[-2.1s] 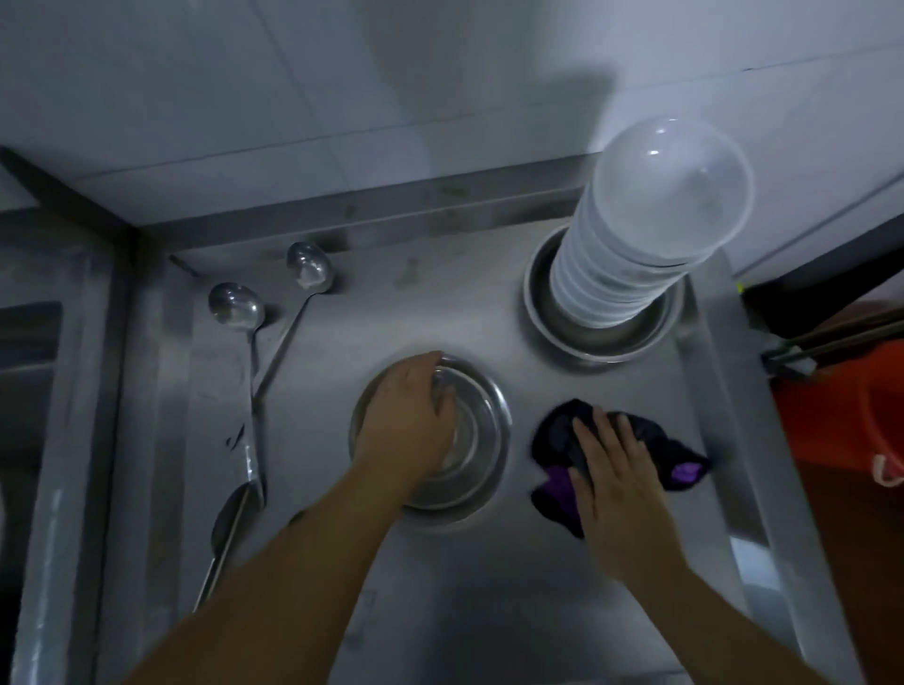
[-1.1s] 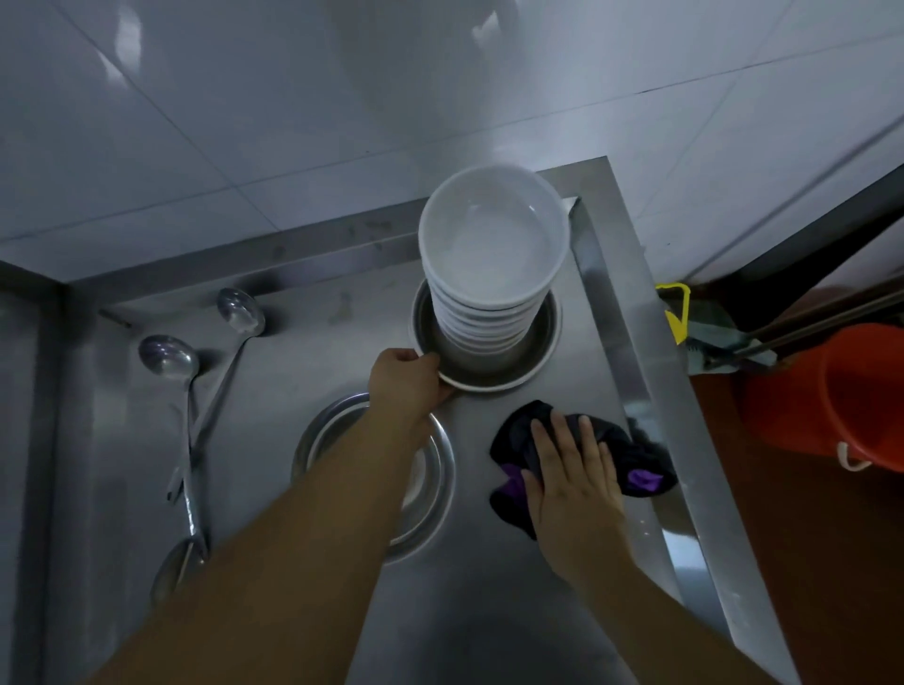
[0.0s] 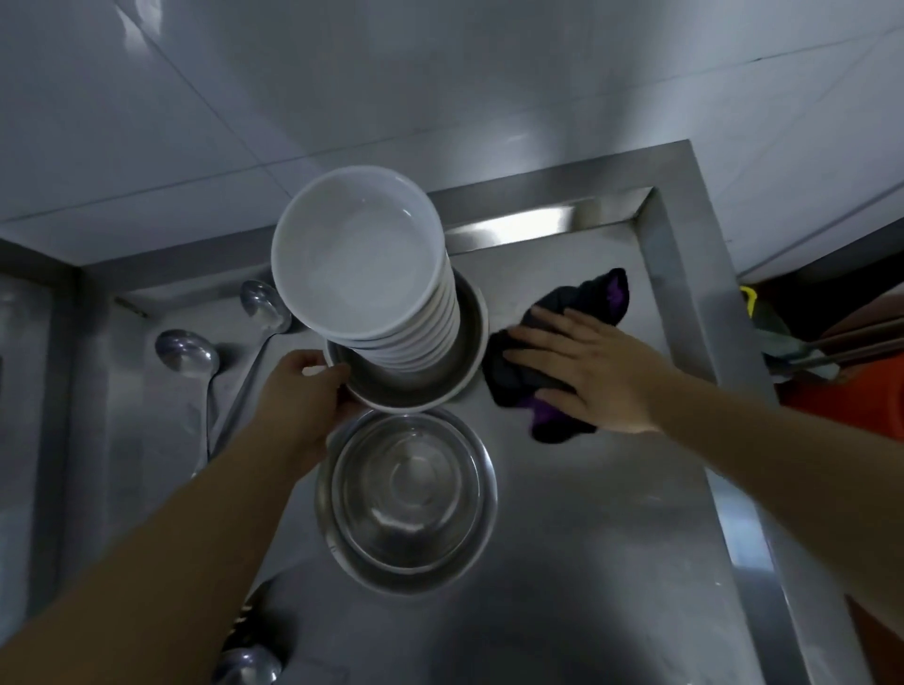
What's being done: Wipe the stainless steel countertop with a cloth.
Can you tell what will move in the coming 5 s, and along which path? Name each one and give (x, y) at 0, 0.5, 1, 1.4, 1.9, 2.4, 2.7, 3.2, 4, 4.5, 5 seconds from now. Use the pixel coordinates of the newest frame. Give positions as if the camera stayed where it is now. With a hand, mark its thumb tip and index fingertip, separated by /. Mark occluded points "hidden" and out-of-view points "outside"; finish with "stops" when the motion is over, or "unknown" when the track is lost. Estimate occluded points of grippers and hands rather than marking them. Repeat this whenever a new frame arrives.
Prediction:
dark grey and purple cloth: (558, 353) (627, 397) (682, 612) (632, 628) (437, 329) (491, 428) (556, 640) (667, 529) outside outside outside
steel basin with stacked white bowls: (395, 319) (409, 313) (524, 278) (569, 266) stops
steel ladle: (249, 668) (249, 668) (249, 668) (249, 668) (249, 668) (249, 668) (249, 668) (249, 668) (249, 668) outside outside
left hand: (348, 377)/(344, 365) (369, 376)/(364, 343) (466, 350)/(459, 319) (506, 335)/(492, 316) (335, 455)/(338, 442) (268, 554)/(279, 533) (351, 598)/(358, 592) outside/(418, 656) outside outside outside
right hand: (538, 391)/(513, 351) (588, 415)/(587, 367) (639, 627)/(626, 570) (596, 668)/(574, 612) (411, 328)/(426, 287) (453, 442)/(464, 394) (514, 659)/(527, 589) (627, 542)/(630, 478) outside/(456, 676) outside outside

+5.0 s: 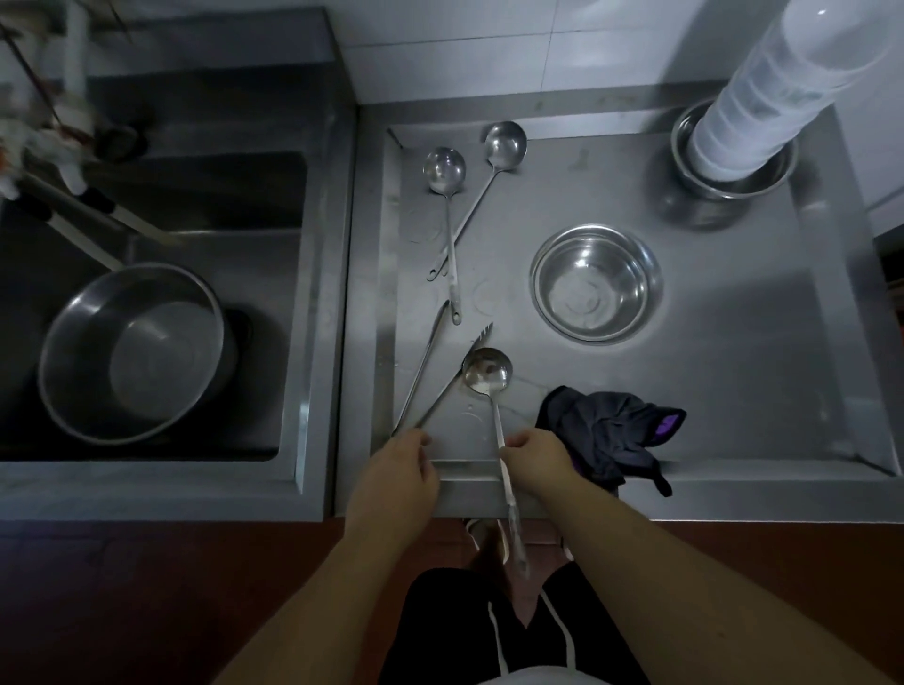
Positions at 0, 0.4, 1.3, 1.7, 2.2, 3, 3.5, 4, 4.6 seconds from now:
steel ladle: (500, 438) (644, 389) (776, 335) (762, 324) (752, 333) stops
steel ladle: (449, 233) (449, 233) (449, 233) (449, 233) (449, 233) (454, 232) (537, 251) (756, 330) (757, 346)
left hand: (425, 455)/(428, 435) (498, 397)/(500, 380) (624, 356)/(617, 338) (591, 341)/(583, 324) (433, 311)/(433, 300) (381, 290)/(386, 278) (442, 275)/(444, 262) (602, 318)/(597, 303) (624, 351)/(618, 333)
right hand: (510, 458)/(514, 466) (623, 411)/(617, 412) (770, 358)/(765, 354) (762, 337)/(764, 336) (483, 239)/(484, 249) (455, 240)/(452, 251) (538, 260)/(531, 260) (769, 364)/(758, 366) (777, 365)/(770, 369)

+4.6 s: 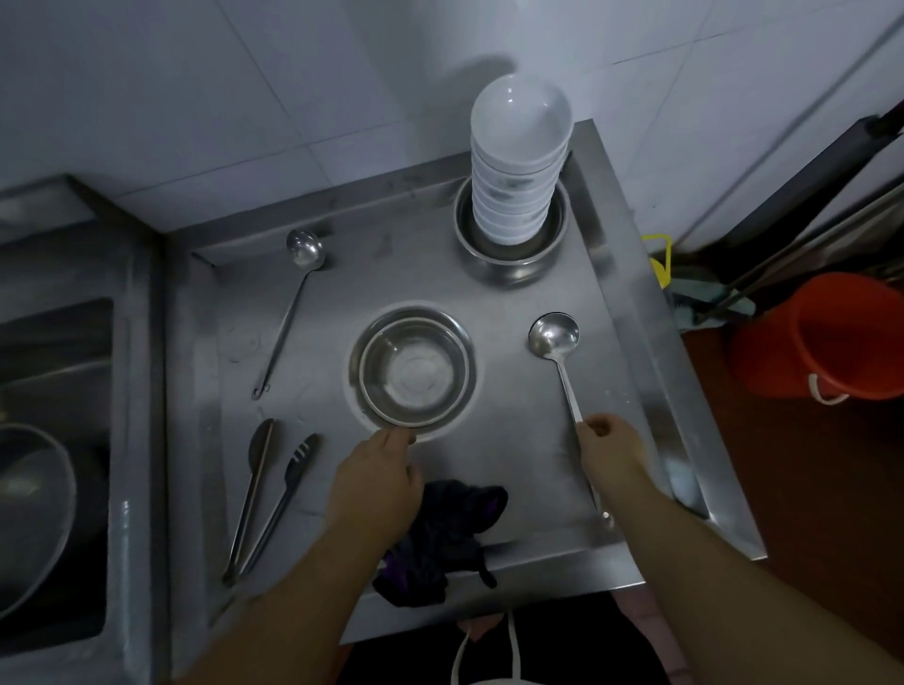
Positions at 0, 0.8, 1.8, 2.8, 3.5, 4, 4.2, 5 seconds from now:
steel ladle: (288, 314) (288, 314) (294, 306) (566, 406) stops
steel tongs: (266, 497) (266, 497) (266, 497) (266, 497) (266, 497) (266, 497) (273, 484) (326, 448)
left hand: (408, 460)/(410, 436) (306, 442)/(315, 420) (191, 451)/(200, 431) (401, 441)/(406, 412) (404, 478)/(407, 446) (308, 509)/(309, 482) (274, 522)/(250, 499) (305, 494)/(282, 478)
right hand: (583, 426)/(578, 429) (468, 393)/(472, 387) (286, 328)/(287, 334) (578, 448)/(575, 452) (580, 430)/(584, 433) (520, 450)/(530, 435) (435, 473)/(444, 458) (421, 499)/(431, 494)

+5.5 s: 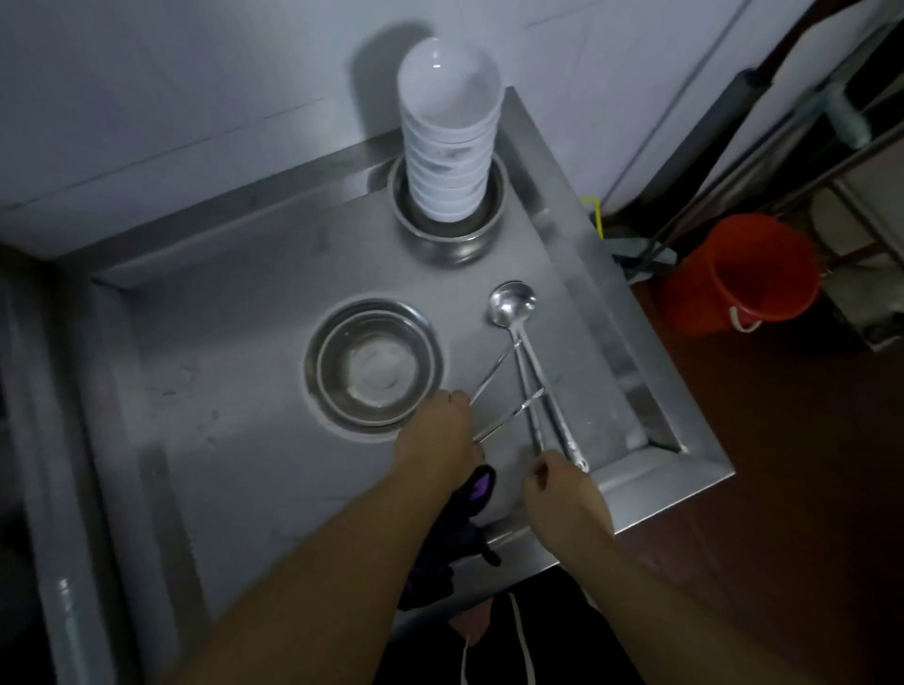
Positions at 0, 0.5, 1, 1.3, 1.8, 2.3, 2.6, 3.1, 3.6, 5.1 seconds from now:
dark grey and purple cloth: (452, 537) (452, 537) (452, 537) (427, 538) (387, 442) (360, 566) (282, 519) (248, 429) (294, 342) (287, 341)
steel tongs: (497, 400) (538, 382) (532, 380) stops
left hand: (475, 442)/(459, 413) (504, 403)/(507, 378) (498, 402)/(499, 366) (376, 458)/(366, 426) (197, 551)/(186, 521) (64, 537)/(61, 506) (80, 548)/(78, 523) (104, 524)/(104, 500) (146, 477)/(145, 454) (117, 383)/(113, 371)
right hand: (532, 476)/(531, 477) (560, 464)/(556, 467) (548, 465)/(543, 466) (430, 540)/(424, 485) (321, 499)/(314, 455) (266, 645)/(259, 604) (202, 592)/(168, 561) (170, 488)/(155, 450) (224, 382)/(221, 352) (219, 372)/(211, 338)

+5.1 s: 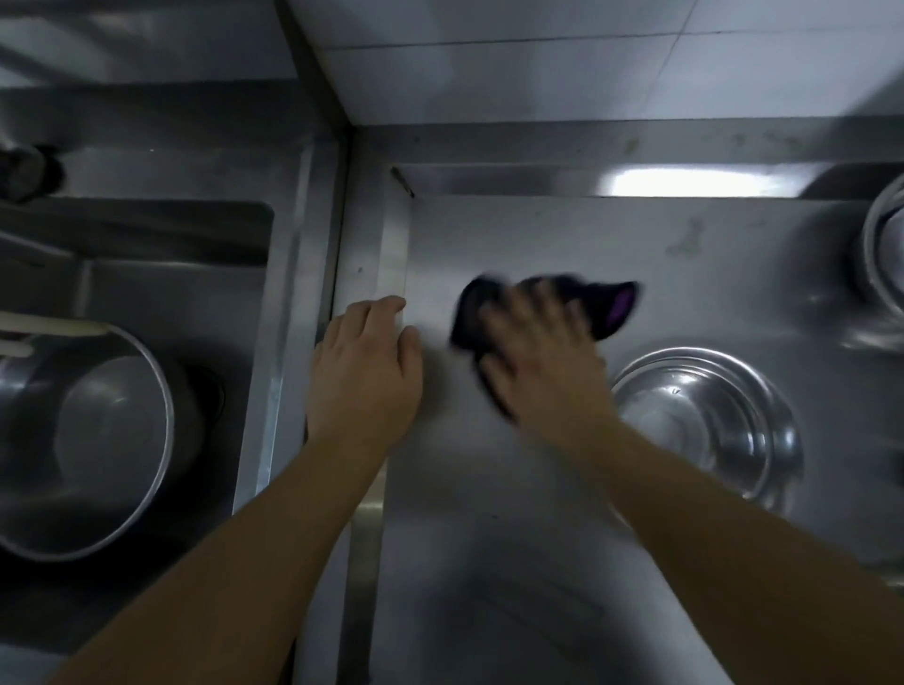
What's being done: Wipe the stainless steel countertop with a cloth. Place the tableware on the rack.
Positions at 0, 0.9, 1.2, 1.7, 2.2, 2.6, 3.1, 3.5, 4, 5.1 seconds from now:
dark grey and purple cloth: (534, 325) (394, 480) (443, 429) (445, 622) outside outside outside hidden hidden hidden
left hand: (404, 332)/(394, 306) (241, 421)/(249, 391) (242, 472)/(252, 431) (323, 579)/(323, 534) outside/(462, 637) outside outside unknown
right hand: (491, 355)/(496, 305) (358, 517)/(343, 476) (416, 452)/(406, 412) (409, 669)/(397, 601) outside/(748, 671) outside outside unknown

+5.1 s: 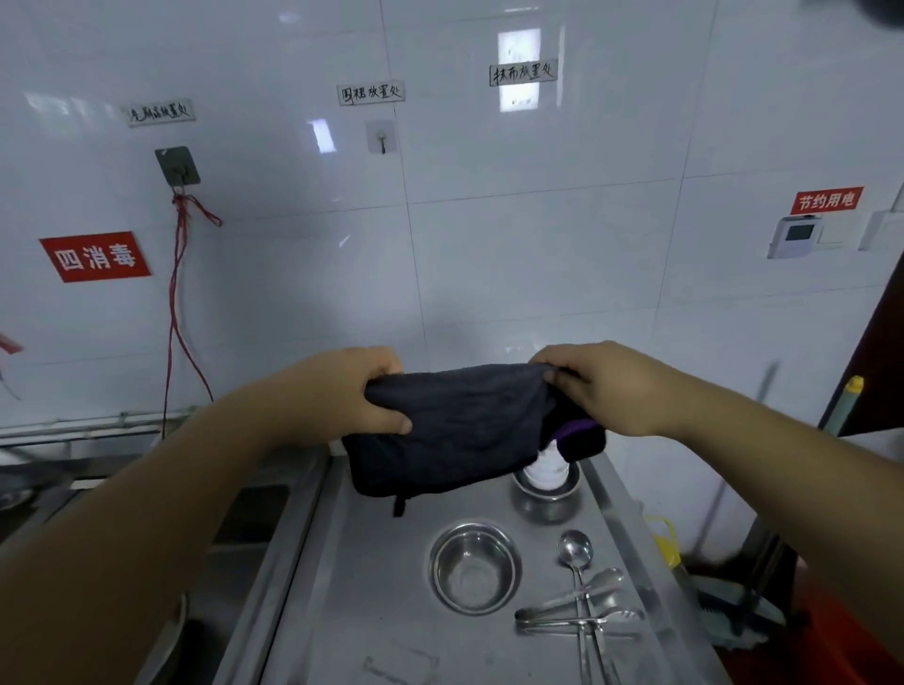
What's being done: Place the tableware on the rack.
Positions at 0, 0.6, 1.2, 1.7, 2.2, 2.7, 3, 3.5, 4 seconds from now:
dark grey and purple cloth: (466, 428) (466, 421) (469, 451) (465, 446) (458, 455) (451, 448) (449, 466) (502, 543) (603, 606)
left hand: (412, 423)/(397, 403) (361, 404)/(351, 405) (342, 396)/(347, 414) (333, 383)/(352, 416) (342, 410)/(363, 427) (334, 389)/(334, 413) (343, 417)/(332, 437) (388, 494)/(397, 505) (488, 590)/(503, 595)
right hand: (552, 369)/(531, 381) (559, 382)/(590, 369) (540, 390)/(571, 398) (555, 406)/(581, 419) (575, 406)/(579, 433) (581, 379)/(580, 393) (564, 412)/(577, 418) (637, 508)/(628, 508) (723, 594)/(710, 587)

